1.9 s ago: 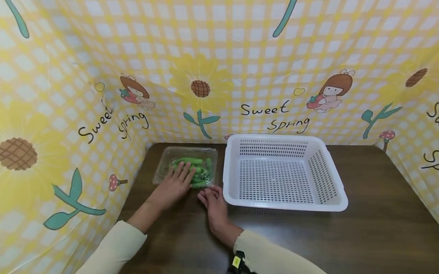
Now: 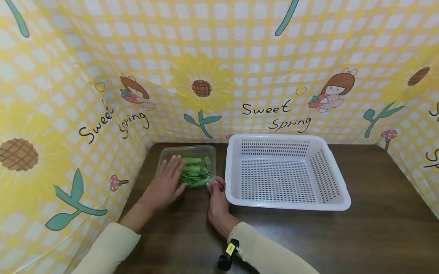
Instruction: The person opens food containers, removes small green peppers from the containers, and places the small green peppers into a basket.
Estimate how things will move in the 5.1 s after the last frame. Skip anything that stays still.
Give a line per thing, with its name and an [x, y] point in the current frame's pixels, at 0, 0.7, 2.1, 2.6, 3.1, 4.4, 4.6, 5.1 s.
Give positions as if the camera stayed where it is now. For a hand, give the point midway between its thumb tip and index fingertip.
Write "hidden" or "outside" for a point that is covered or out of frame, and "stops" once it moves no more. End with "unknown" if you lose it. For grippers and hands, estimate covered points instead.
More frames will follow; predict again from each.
clear plastic clamshell container: [188, 167] [193, 165] [195, 166] [193, 166] [194, 167] [194, 173] stops
left hand: [178, 172] [175, 175] [183, 178] [181, 179] [157, 160] [156, 195] [161, 198] [176, 172]
right hand: [206, 178] [196, 182] [199, 183] [197, 184] [202, 185] [205, 194] [214, 224] [305, 193]

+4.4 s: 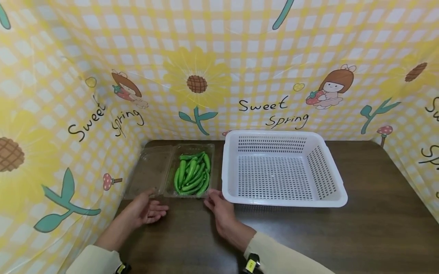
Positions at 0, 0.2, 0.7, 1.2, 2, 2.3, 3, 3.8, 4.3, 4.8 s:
small green pepper: hidden hidden hidden hidden hidden [190, 157] [230, 136] [281, 134] [299, 144] [299, 150]
left hand: [151, 193] [156, 197] [171, 170] [178, 162] [176, 167] [179, 159] [220, 136] [268, 136] [285, 146] unknown
right hand: [202, 192] [210, 223] [302, 190] [324, 201] [325, 203] [326, 203] [328, 204] [327, 204] stops

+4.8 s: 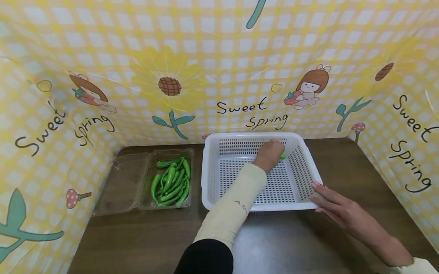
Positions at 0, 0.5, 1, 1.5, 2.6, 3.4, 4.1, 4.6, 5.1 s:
small green pepper: hidden hidden hidden hidden [172, 173] [179, 148] [246, 133] [276, 137] [285, 157]

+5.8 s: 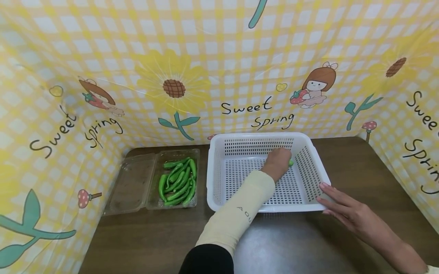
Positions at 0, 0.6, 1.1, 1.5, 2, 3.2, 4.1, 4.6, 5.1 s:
small green pepper: [289, 163] [278, 165] stops
small dark green pepper: hidden hidden hidden hidden hidden [187, 156] [265, 138] [291, 155] [293, 171]
left hand: [278, 164] [274, 150] [203, 143] [169, 168] [171, 168] [174, 162] [251, 140] [277, 159] [280, 172]

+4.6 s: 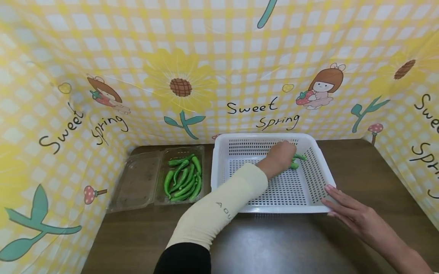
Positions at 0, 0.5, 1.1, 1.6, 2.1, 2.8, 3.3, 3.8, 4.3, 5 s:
small dark green pepper: [296, 156] [297, 172] [294, 171] [294, 171] [285, 170] stops
small curved green pepper: hidden hidden hidden hidden hidden hidden hidden [187, 156] [195, 140] [228, 129]
left hand: [282, 159] [285, 173] [279, 173] [279, 172] [239, 137] [172, 158] [176, 163] [178, 157] [187, 142] [217, 131]

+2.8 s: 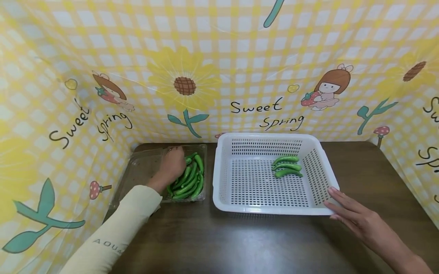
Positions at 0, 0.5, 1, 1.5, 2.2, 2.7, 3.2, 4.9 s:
small curved green pepper: hidden hidden [190, 155] [198, 139] [232, 129] [258, 126] [282, 139] [298, 178]
left hand: [175, 156] [179, 161] [181, 155] [190, 140] [220, 130] [245, 129] [269, 141] [291, 171]

